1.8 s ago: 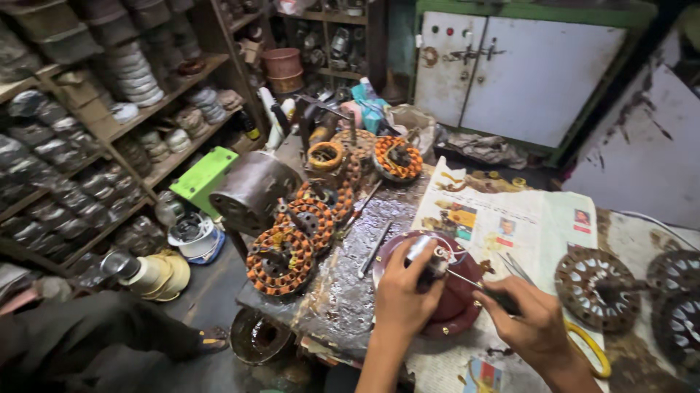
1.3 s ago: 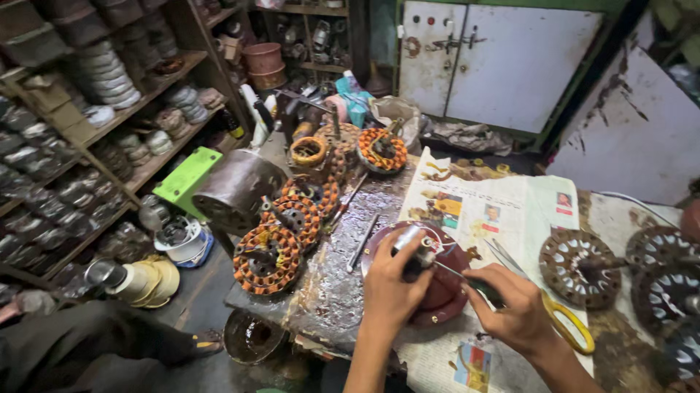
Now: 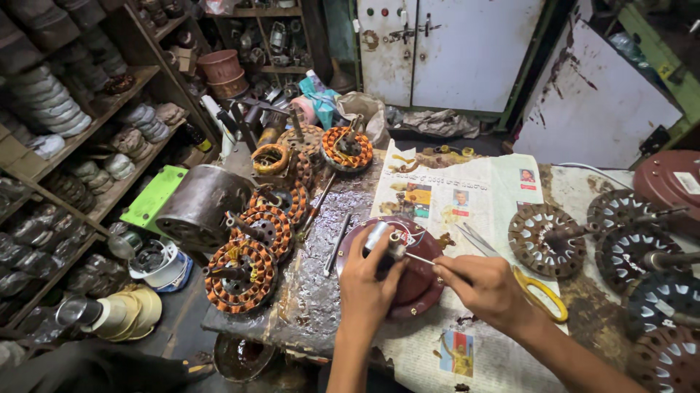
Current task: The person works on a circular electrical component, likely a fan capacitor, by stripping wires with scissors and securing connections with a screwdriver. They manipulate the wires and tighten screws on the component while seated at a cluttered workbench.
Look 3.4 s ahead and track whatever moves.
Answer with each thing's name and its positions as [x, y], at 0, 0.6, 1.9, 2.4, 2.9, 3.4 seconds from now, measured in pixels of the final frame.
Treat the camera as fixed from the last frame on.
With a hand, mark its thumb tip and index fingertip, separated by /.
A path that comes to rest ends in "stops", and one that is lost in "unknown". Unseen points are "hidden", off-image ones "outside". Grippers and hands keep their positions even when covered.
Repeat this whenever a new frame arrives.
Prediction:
green-handled screwdriver: [443, 269] [444, 275] [423, 255] [428, 256] [444, 286] [439, 281]
right hand: [439, 273]/[437, 260] [447, 259]/[435, 272] [421, 259]/[419, 242] [424, 267]/[421, 248] [436, 292]/[434, 275] [432, 287]/[431, 269]

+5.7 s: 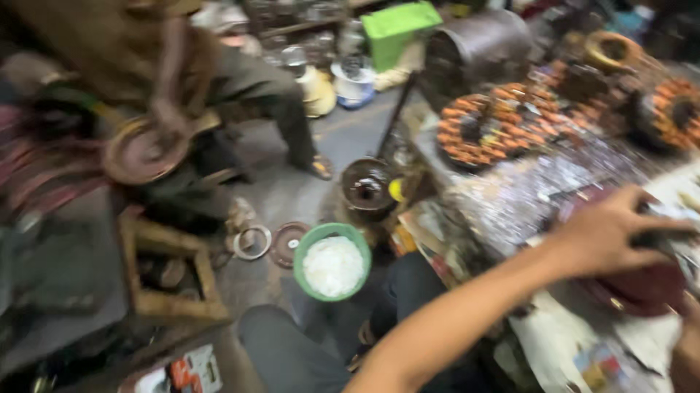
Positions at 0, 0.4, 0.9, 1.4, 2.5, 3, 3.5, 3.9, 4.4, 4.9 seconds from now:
green-handled screwdriver: hidden [651, 286] [673, 285] [662, 283] [658, 294] [678, 298] [666, 285] [663, 293] [651, 286] [654, 284]
left hand: [663, 262]/[679, 231] [625, 249]/[645, 213] [621, 246]/[647, 211] [617, 245]/[643, 213] [616, 251]/[645, 220] [617, 251]/[650, 218] [624, 248]/[651, 214] [609, 247]/[641, 217] stops

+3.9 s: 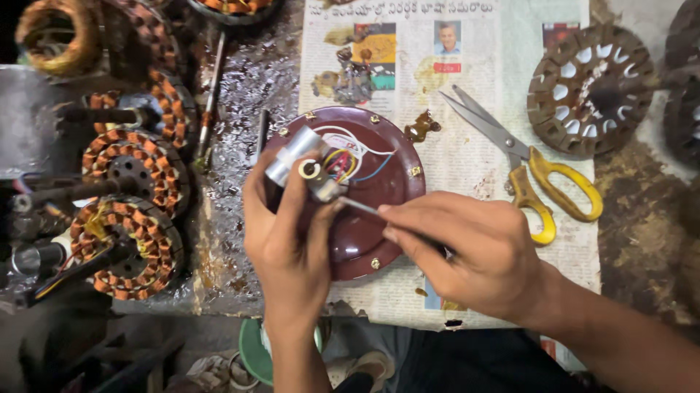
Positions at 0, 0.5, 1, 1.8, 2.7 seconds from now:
green-handled screwdriver: [402, 226] [396, 208] [393, 210] [402, 213] [465, 181]
left hand: [334, 200]/[305, 156] [333, 190]/[302, 155] [337, 187]/[304, 155] [340, 192]/[312, 160] [331, 219]/[303, 175]
right hand: [394, 231]/[386, 207] [392, 214]/[383, 192] [387, 219]/[385, 198] [393, 215]/[387, 197] [425, 197]/[422, 164]

